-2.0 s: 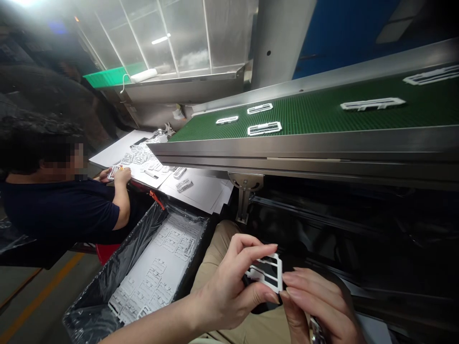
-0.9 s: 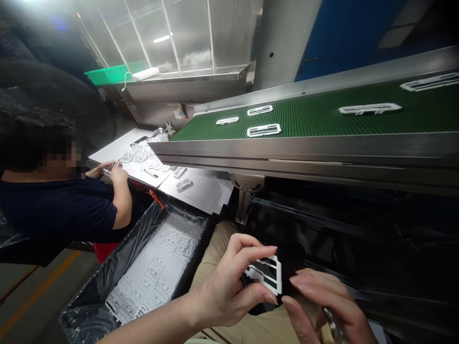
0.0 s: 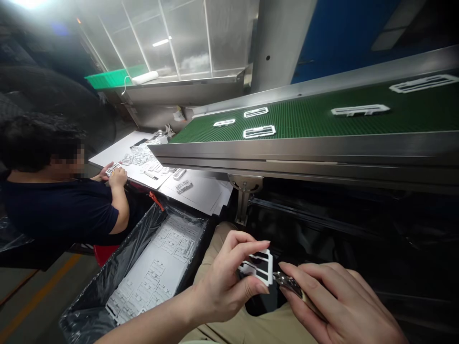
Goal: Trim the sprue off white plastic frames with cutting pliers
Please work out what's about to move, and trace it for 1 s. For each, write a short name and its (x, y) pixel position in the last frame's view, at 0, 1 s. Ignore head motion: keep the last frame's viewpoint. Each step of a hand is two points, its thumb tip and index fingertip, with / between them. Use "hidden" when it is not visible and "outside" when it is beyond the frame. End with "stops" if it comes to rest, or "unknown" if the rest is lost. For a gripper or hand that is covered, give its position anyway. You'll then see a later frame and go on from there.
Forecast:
left hand: (269, 293)/(269, 243) (261, 287)/(273, 247)

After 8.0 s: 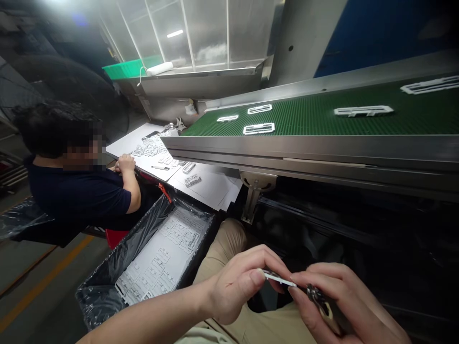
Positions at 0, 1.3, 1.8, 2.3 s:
white plastic frame: (277, 278) (269, 276) (268, 286) (270, 292)
left hand: (266, 276)/(297, 287) (267, 275)/(274, 283) (270, 270)/(267, 285) (272, 278)/(270, 290)

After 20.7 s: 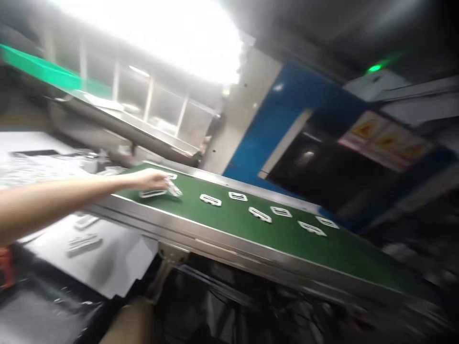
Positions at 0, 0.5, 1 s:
white plastic frame: (153, 192) (223, 221) (223, 221)
white plastic frame: (173, 188) (226, 209) (226, 209)
left hand: (180, 179)/(169, 185) (213, 188)/(215, 184) (172, 172)/(168, 169)

